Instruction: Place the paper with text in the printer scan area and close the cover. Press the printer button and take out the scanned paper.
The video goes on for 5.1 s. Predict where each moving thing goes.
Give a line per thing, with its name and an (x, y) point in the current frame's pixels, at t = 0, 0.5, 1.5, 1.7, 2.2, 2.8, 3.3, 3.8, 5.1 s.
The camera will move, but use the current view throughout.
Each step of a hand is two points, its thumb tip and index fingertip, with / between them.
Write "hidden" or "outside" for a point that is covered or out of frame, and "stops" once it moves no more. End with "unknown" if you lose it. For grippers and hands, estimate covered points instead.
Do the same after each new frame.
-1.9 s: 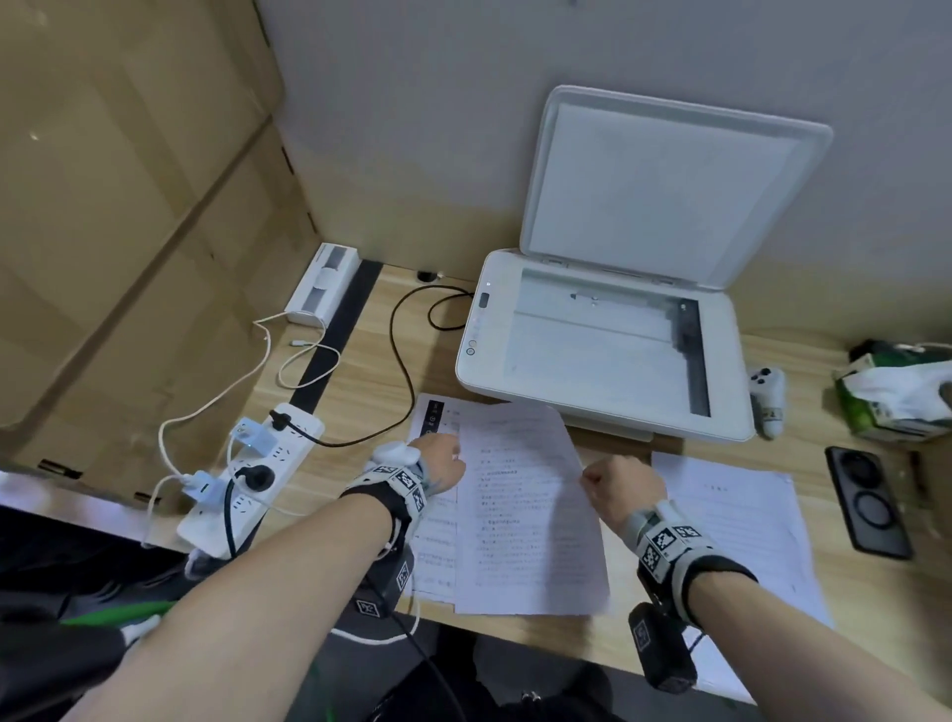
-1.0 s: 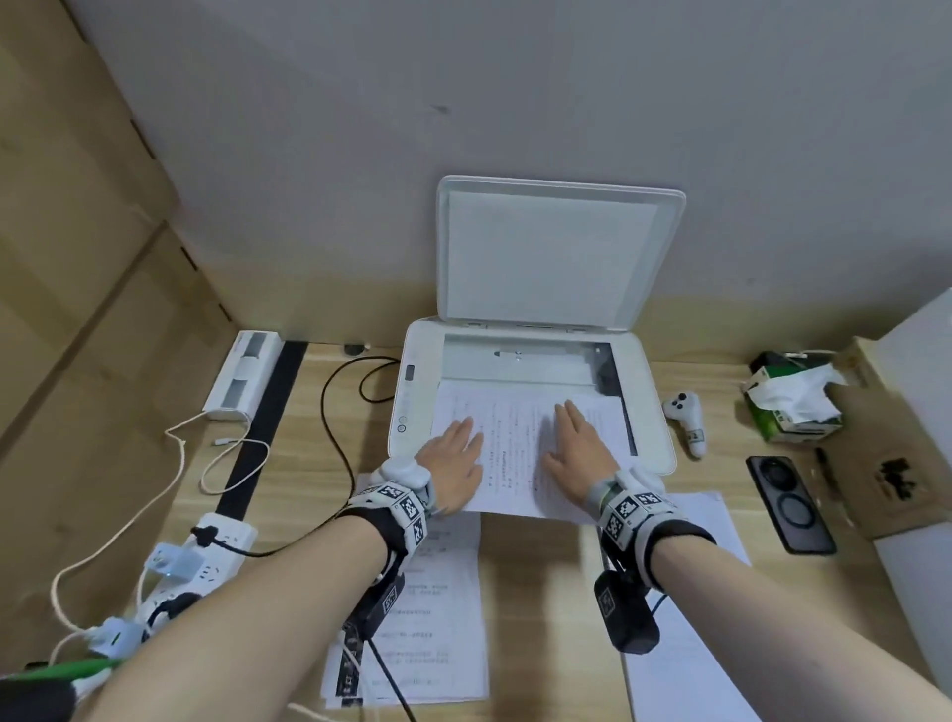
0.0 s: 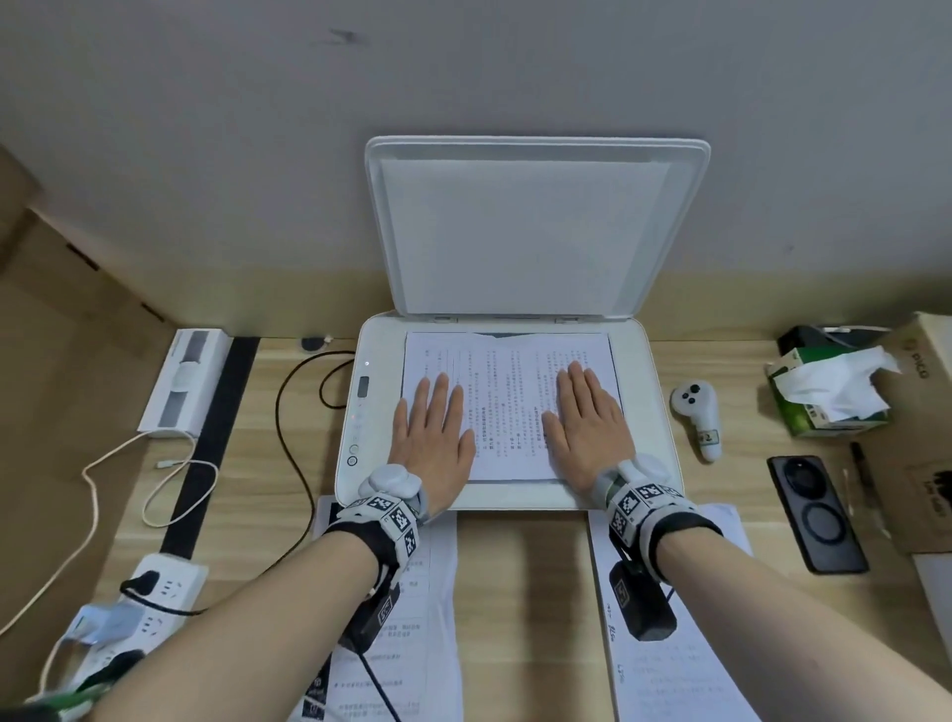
white scanner lid: (531, 229) (531, 229) (505, 406) (514, 415) (514, 415) (514, 415) (514, 415) (514, 415) (525, 260)
left hand: (467, 430)/(455, 386) (395, 238)/(360, 221) (434, 497)/(431, 407) (423, 482)/(427, 428) (344, 451)/(339, 431) (360, 412)/(369, 404) (359, 414)/(371, 409) (450, 452)/(450, 400) (408, 226)/(366, 179)
right hand: (550, 412)/(565, 372) (565, 279)/(571, 252) (516, 491)/(519, 421) (513, 487)/(515, 445) (442, 442)/(454, 409) (442, 437)/(451, 391) (440, 435)/(449, 390) (553, 457)/(560, 427) (572, 258)/(563, 201)

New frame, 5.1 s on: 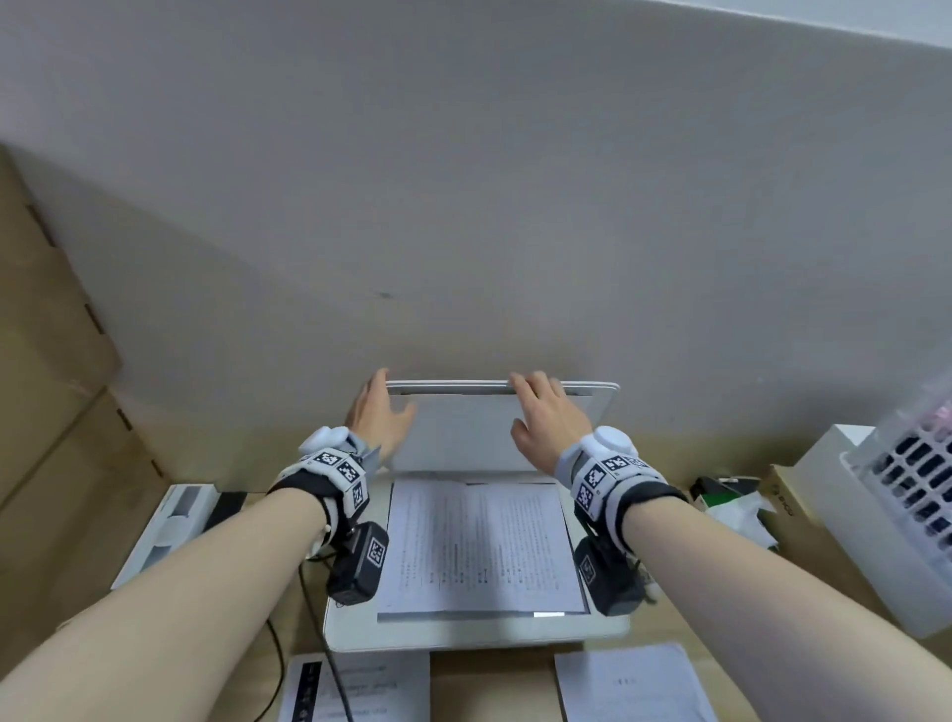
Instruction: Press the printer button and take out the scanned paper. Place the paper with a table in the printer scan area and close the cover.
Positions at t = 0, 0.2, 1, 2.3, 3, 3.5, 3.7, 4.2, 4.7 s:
sheet with dense text: (479, 546) (479, 546) (476, 552) outside outside outside outside stops
sheet with black stripe: (364, 692) (364, 692) (364, 692) (364, 692) (364, 692) (364, 692) (364, 692) (364, 692) outside
left hand: (413, 401)/(385, 370) (408, 401)/(373, 360) (372, 569)/(382, 561) outside outside outside outside outside outside
right hand: (523, 423)/(515, 387) (514, 408)/(512, 364) (475, 594)/(466, 562) outside outside outside outside outside outside

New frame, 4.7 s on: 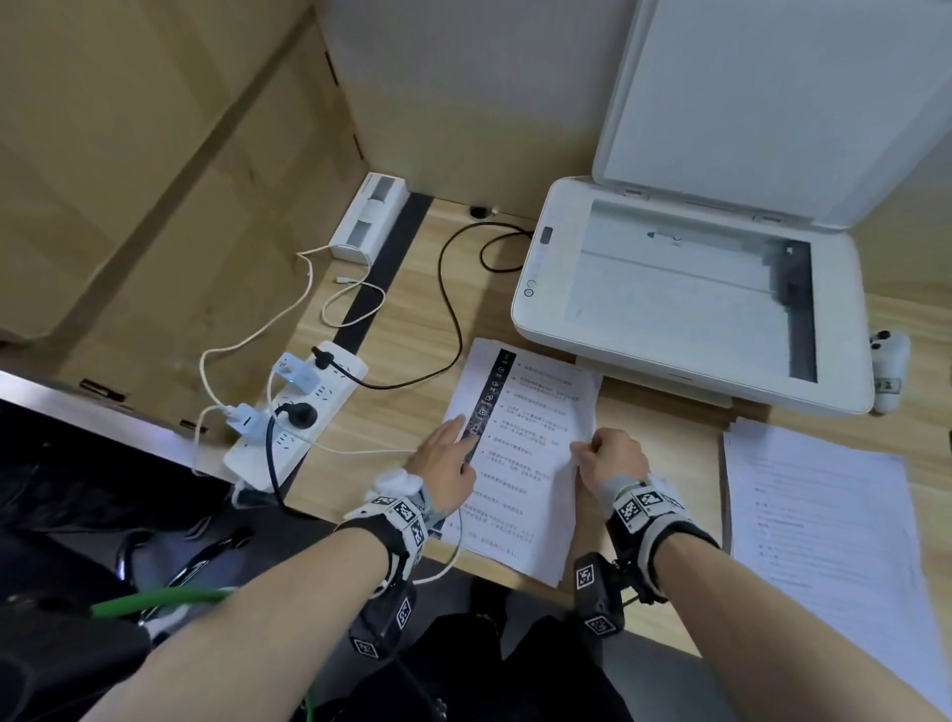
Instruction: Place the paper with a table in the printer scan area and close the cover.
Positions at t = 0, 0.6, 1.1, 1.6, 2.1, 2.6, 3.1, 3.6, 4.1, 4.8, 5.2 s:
white scanner lid: (773, 97) (773, 97) (773, 97) (773, 97) (773, 97) (773, 97) (773, 111) (704, 257) (715, 267) stops
sheet with black stripe: (518, 454) (627, 454) (710, 353) (705, 287) (706, 273) (729, 258) (780, 157) stops
left hand: (466, 462)/(475, 431) (543, 383)/(559, 384) (610, 344)/(625, 319) (613, 302)/(619, 255) (634, 290)/(615, 257) (653, 194)/(640, 179) (696, 35)/(688, 27) (621, 313)/(650, 237) (607, 299)/(612, 255) (545, 250)/(543, 233) (544, 249)/(546, 239)
right hand: (578, 445)/(589, 463) (669, 401)/(693, 426) (693, 339)/(709, 282) (762, 315)/(780, 293) (762, 315)/(780, 286) (791, 248)/(805, 239) (818, 61)/outside (688, 332)/(696, 264) (665, 300)/(662, 271) (623, 288)/(628, 253) (623, 286)/(627, 250)

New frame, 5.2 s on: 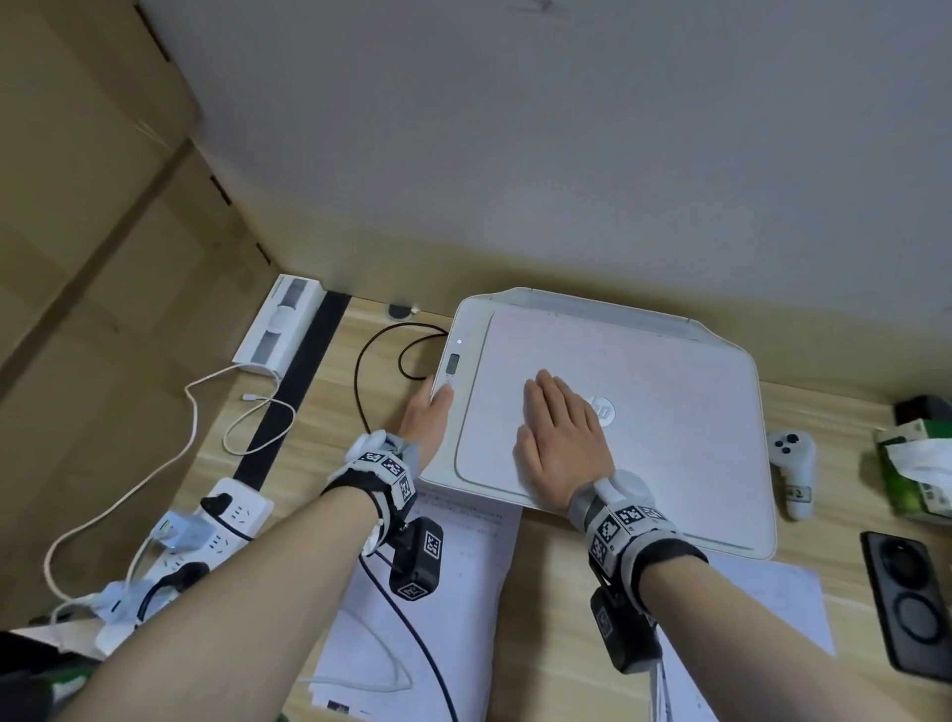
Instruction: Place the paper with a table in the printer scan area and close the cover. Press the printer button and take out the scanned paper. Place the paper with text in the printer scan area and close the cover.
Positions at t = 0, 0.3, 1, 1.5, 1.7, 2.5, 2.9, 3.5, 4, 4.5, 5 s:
white scanner lid: (610, 417) (610, 417) (612, 425) (650, 350) (659, 298) (666, 238) stops
sheet with black stripe: (631, 393) (631, 393) (631, 393) (631, 393) (631, 393) (599, 412) (565, 484) (597, 547) (721, 671) (752, 709) (746, 686)
left hand: (446, 386)/(452, 368) (448, 384)/(456, 369) (535, 501)/(549, 446) (591, 360)/(538, 346) (547, 250)/(537, 249) (490, 350)/(493, 312) (481, 471)/(461, 506) (536, 535)/(508, 544) (667, 687)/(627, 685) outside (540, 630)/(530, 661)
right hand: (527, 427)/(533, 382) (531, 422)/(537, 376) (644, 529)/(654, 490) (712, 392)/(736, 387) (747, 327)/(750, 285) (591, 425)/(579, 393) (583, 466)/(579, 446) (679, 555)/(694, 596) (795, 681)/(814, 719) outside (674, 616)/(682, 628)

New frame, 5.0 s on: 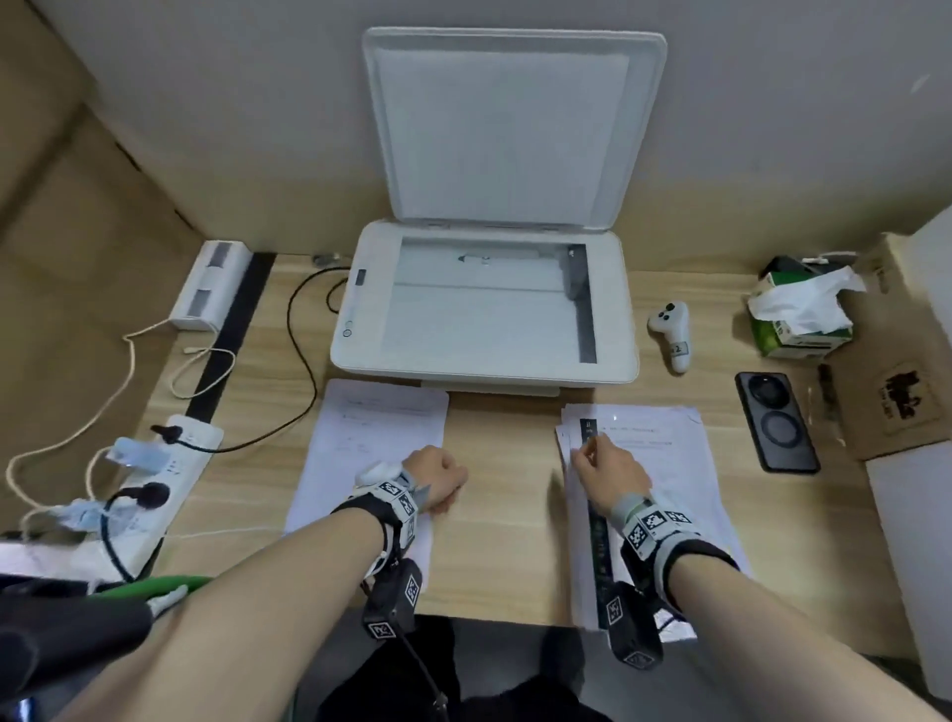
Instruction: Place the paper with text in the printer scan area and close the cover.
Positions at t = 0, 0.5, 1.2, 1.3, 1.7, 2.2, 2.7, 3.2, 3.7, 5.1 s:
white scanner lid: (509, 130) (509, 130) (509, 130) (509, 130) (509, 130) (509, 130) (509, 130) (509, 130) (509, 130) (511, 150)
sheet with sparse text: (369, 469) (369, 469) (374, 486) (396, 477) (442, 394) (472, 322) (499, 285) (495, 292) (494, 293) (488, 306)
left hand: (464, 478)/(457, 502) (330, 490)/(328, 452) (320, 460)/(329, 446) (320, 426)/(330, 425) (372, 334)/(365, 361) (424, 340)/(429, 304) (454, 301)/(454, 267) (451, 308)/(453, 277) (450, 307)/(452, 280) (391, 128)/(366, 69)
right hand: (576, 451)/(586, 461) (424, 455)/(442, 465) (452, 455)/(463, 467) (456, 434)/(463, 449) (485, 336)/(472, 341) (512, 321)/(522, 290) (538, 285)/(560, 256) (537, 293)/(560, 264) (536, 295)/(558, 264) (537, 131)/(548, 32)

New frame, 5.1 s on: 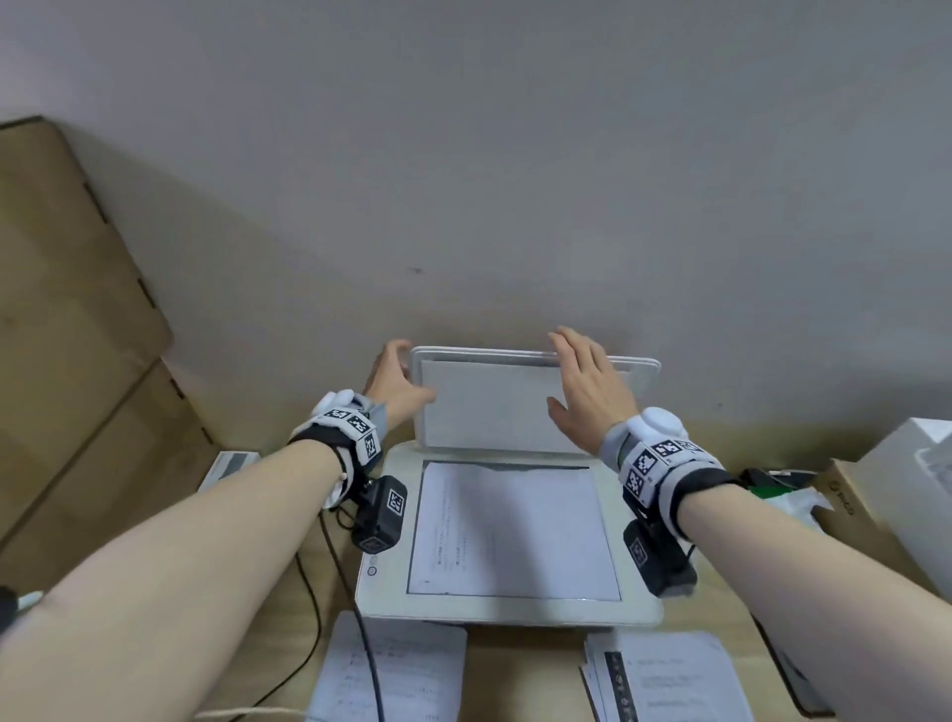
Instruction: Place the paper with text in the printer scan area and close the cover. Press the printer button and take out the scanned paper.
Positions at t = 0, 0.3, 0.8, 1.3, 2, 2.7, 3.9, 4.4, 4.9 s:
white scanner lid: (524, 402) (494, 469) (523, 528) (523, 528) (523, 528) (523, 528) (529, 421) (531, 386) (531, 386)
left hand: (431, 395)/(411, 349) (439, 504)/(453, 462) (442, 611)/(456, 549) (376, 552)/(378, 532) (378, 521)/(381, 521) (413, 506)/(388, 485) (434, 419)/(430, 388) (459, 394)/(449, 367) (437, 500)/(439, 489)
right hand: (552, 404)/(558, 340) (508, 512)/(522, 489) (483, 592)/(499, 540) (466, 545)/(472, 506) (467, 546)/(472, 505) (475, 569)/(479, 520) (558, 408)/(567, 401) (555, 402)/(558, 362) (513, 557)/(507, 535)

